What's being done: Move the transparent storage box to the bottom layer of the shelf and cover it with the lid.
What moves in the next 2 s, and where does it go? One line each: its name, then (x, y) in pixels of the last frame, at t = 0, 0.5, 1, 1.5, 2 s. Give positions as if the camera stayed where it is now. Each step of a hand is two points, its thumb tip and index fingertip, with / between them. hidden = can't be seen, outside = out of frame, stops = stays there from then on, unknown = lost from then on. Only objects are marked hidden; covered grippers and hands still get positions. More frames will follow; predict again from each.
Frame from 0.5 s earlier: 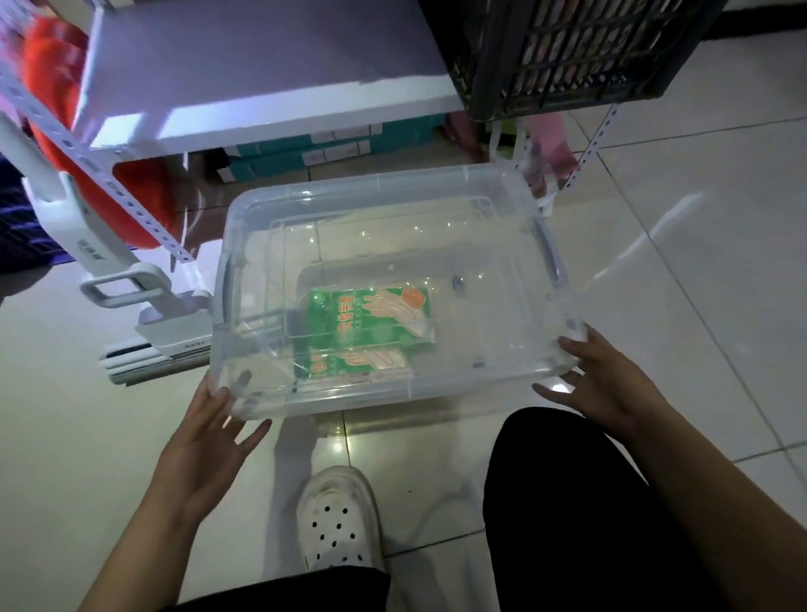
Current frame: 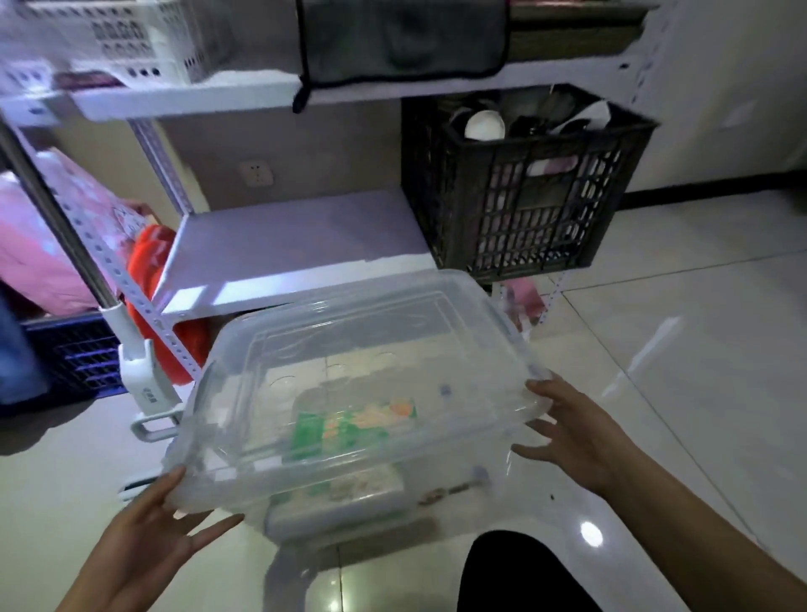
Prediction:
transparent lidded storage box: (363, 404) (313, 253) (314, 230) (307, 200) (306, 191)
left hand: (186, 472)/(215, 453) (130, 294)/(153, 291) (195, 293)/(128, 237) (213, 206)/(205, 177) (214, 187)/(203, 155)
right hand: (526, 386)/(517, 368) (460, 247)/(457, 226) (432, 254)/(437, 229) (378, 232)/(379, 167) (357, 194)/(367, 146)

